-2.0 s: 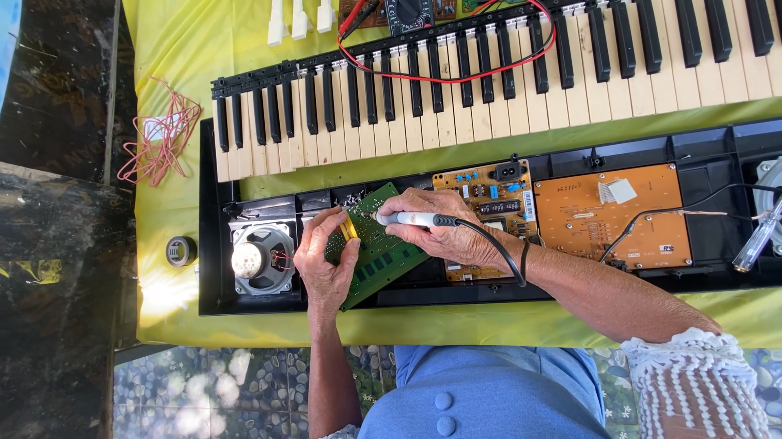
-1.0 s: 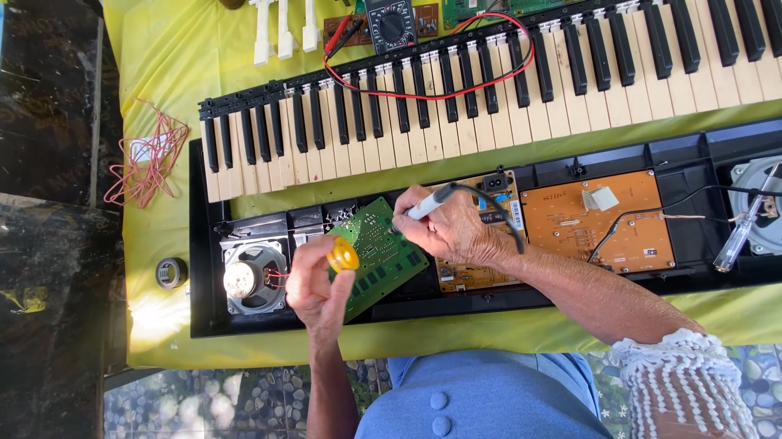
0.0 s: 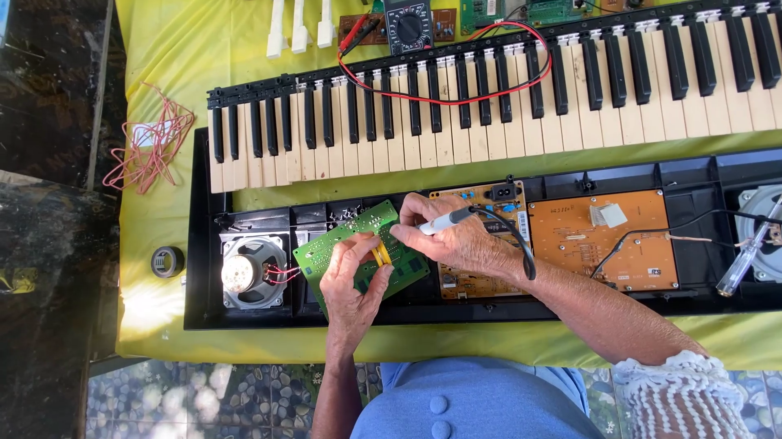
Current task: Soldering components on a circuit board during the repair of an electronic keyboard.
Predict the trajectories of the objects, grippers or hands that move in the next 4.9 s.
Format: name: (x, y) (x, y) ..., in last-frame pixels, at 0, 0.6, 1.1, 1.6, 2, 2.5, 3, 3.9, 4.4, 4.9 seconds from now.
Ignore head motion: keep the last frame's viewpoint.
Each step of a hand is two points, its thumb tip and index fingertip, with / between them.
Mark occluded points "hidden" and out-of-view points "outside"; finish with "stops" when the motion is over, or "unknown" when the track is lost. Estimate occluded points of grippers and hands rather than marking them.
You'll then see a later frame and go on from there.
white soldering iron with black cord: (440, 223) (447, 242) (434, 213) (430, 226) (433, 260) (440, 263) (439, 291) (413, 305) stops
yellow solder spool: (380, 252) (341, 258) (318, 267) (306, 276) (319, 268) (308, 273) (305, 289) (315, 282) stops
left hand: (388, 261)/(377, 240) (350, 265)/(332, 246) (328, 275)/(303, 256) (316, 282)/(290, 265) (333, 271)/(309, 255) (322, 279)/(298, 264) (315, 295)/(288, 279) (326, 285)/(302, 271) stops
right hand: (394, 227)/(409, 231) (393, 232)/(407, 245) (391, 212)/(406, 218) (385, 236)/(385, 221) (379, 255)/(385, 244) (381, 252)/(384, 247) (386, 272)/(390, 263) (368, 296)/(369, 289) stops

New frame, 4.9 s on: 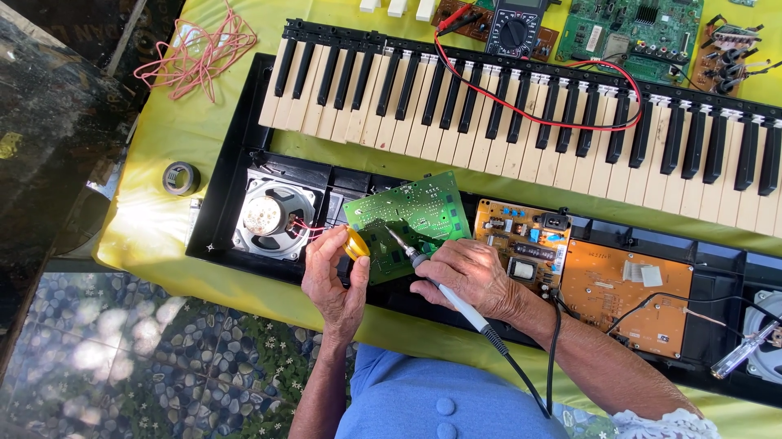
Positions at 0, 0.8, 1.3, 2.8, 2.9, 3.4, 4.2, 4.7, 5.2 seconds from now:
white soldering iron with black cord: (456, 301) (461, 308) (457, 311) (443, 289) stops

